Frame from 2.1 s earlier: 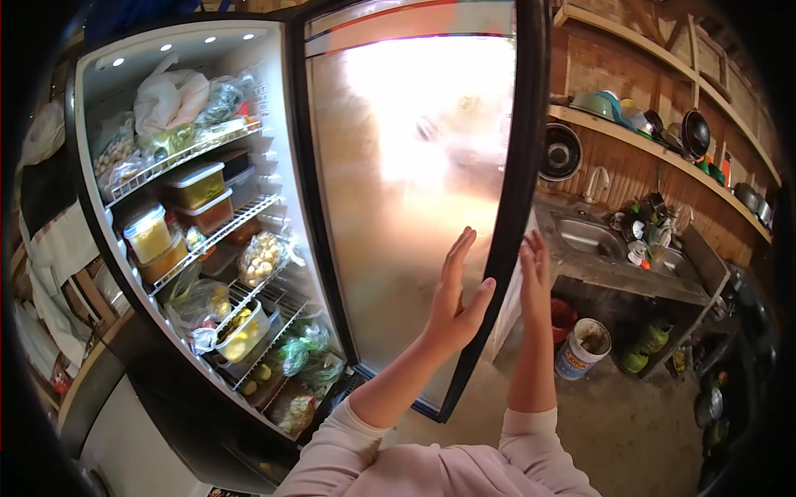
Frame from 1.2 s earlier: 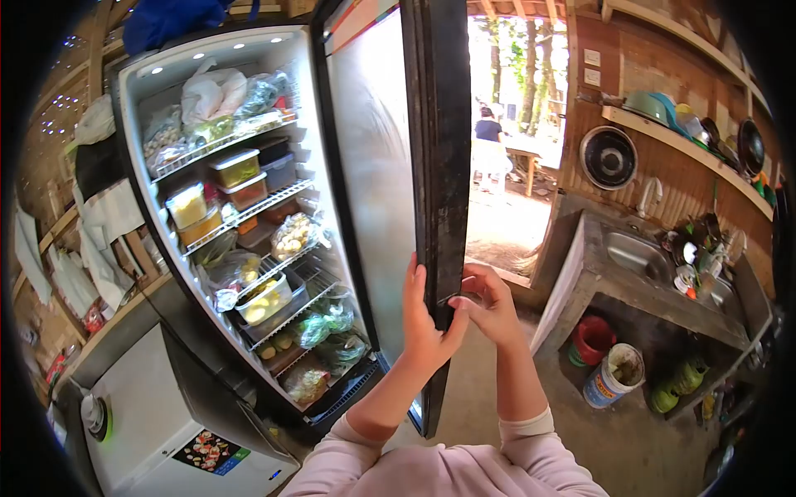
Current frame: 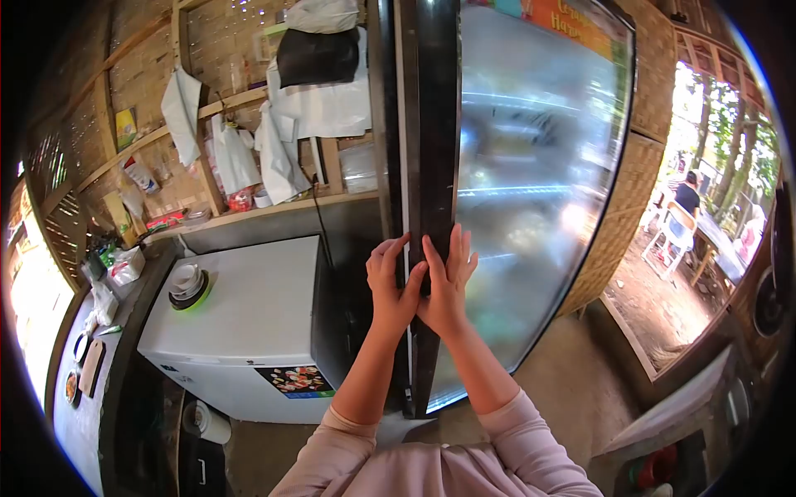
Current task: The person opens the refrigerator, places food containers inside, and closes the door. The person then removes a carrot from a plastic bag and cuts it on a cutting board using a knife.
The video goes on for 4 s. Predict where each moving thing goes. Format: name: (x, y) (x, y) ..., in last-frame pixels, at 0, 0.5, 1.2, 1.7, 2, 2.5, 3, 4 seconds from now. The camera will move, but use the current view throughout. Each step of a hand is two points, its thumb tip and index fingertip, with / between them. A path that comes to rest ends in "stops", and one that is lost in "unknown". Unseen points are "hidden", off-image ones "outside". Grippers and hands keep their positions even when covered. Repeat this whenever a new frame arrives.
black-framed glass refrigerator door: (516, 205) (484, 179) (483, 186) (400, 191) (400, 191) hidden hidden hidden
left hand: (423, 262)/(404, 233) (400, 226)/(391, 207) (398, 226)/(391, 213) (244, 300)/(250, 290) (187, 381)/(189, 378) (146, 403)/(152, 399) (117, 368)/(121, 363) (83, 383)/(81, 375)
right hand: (414, 273)/(420, 235) (398, 233)/(392, 206) (395, 238)/(401, 201) (267, 307)/(259, 276) (202, 359)/(188, 351) (152, 379)/(142, 371) (121, 348)/(118, 348) (81, 373)/(78, 371)

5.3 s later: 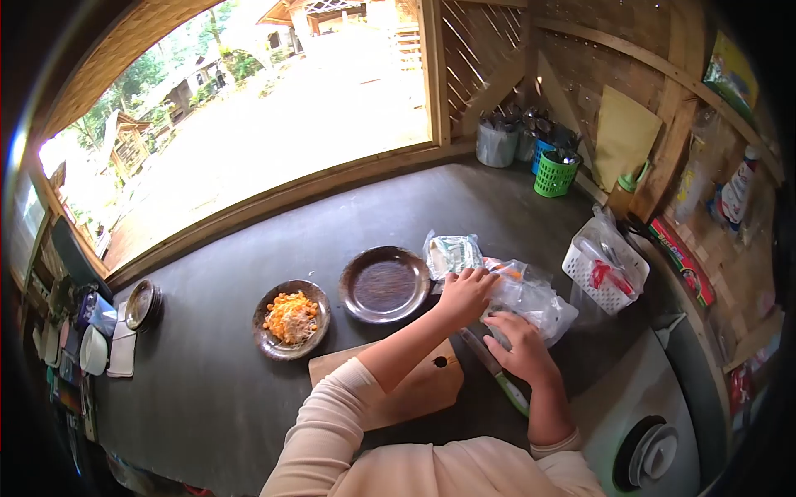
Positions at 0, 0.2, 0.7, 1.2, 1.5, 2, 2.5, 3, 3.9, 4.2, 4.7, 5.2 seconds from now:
clear plastic bag of carrots: (504, 273) (508, 273) (495, 260) (485, 273) (495, 290) (505, 302) (510, 307) (510, 316) (529, 327) (530, 327) (534, 326) (539, 326)
orange carrot stick: hidden hidden hidden (482, 297) (488, 313) (488, 325) (495, 330) (494, 344) (503, 352) (507, 348) (517, 346) (518, 341)
left hand: (486, 297)/(495, 274) (485, 292)/(494, 275) (482, 265)/(481, 255) (474, 275)/(482, 263) (482, 291)/(492, 275) (498, 304)/(503, 284) (507, 305)/(499, 282) (518, 312)/(514, 291) (494, 351)/(500, 322) (496, 358)/(499, 325) (493, 366)/(505, 317) (501, 349)/(501, 307)
right hand: (491, 337)/(491, 318) (493, 340)/(493, 320) (516, 333)/(502, 324) (523, 302)/(527, 276) (537, 284)/(549, 256) (538, 294)/(534, 279) (551, 305)/(542, 296) (539, 325)/(538, 316) (539, 345)/(532, 343) (538, 346)/(530, 337) (535, 349)/(523, 338) (542, 340)/(532, 339)

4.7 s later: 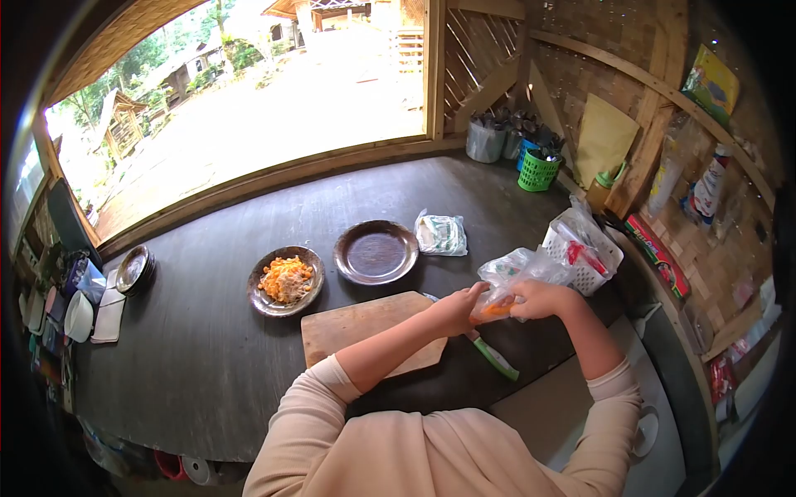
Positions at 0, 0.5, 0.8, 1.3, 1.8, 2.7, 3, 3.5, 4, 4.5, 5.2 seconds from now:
clear plastic bag of carrots: (514, 288) (518, 285) (527, 285) (526, 282) (514, 273) (496, 273) stops
orange carrot stick: (498, 307) (499, 297) (513, 292) (521, 277) (550, 251) (411, 316) (366, 338) (367, 351) (382, 347) stops
green-handled knife: (479, 342) (479, 342) (479, 342) (479, 342) (479, 342) (479, 342) (479, 342) (479, 342) (464, 328) (479, 376) (413, 364)
left hand: (476, 328)/(486, 282) (483, 310)/(483, 272) (491, 305)/(489, 275) (483, 296)/(486, 284) (468, 283)/(462, 279) (397, 320)/(398, 294) (354, 352)/(352, 344) (368, 350)/(362, 335) (379, 351)/(383, 341) stops
right hand: (514, 309)/(503, 302) (520, 295)/(512, 297) (550, 284)/(536, 285) (561, 270)/(555, 268) (578, 246)/(574, 240) (439, 302)/(436, 291) (378, 332)/(373, 315) (408, 330)/(407, 325) (470, 352)/(469, 328) (472, 367)/(466, 353) (426, 387)/(416, 365)

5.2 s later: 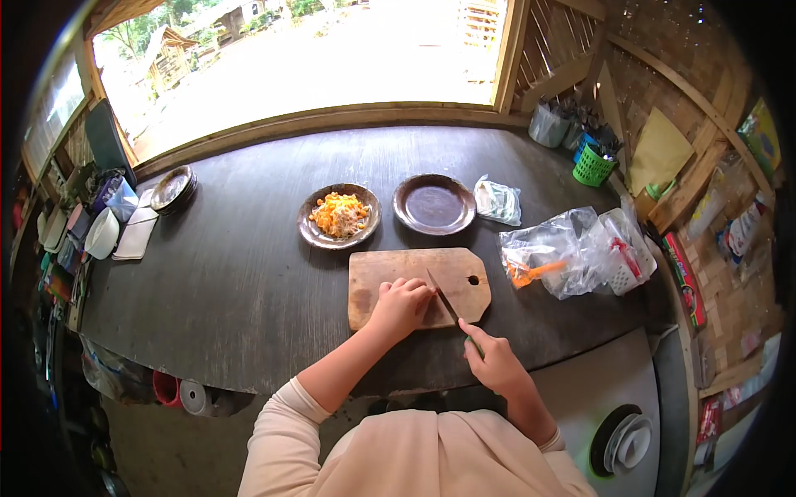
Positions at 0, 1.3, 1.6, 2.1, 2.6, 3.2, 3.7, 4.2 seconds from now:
right hand: (468, 341)/(463, 318) (465, 335)/(459, 312) (461, 330)/(455, 309) (459, 328)/(455, 309) (462, 332)/(456, 313) (453, 317)/(446, 295) (459, 326)/(453, 300) (458, 324)/(451, 303)

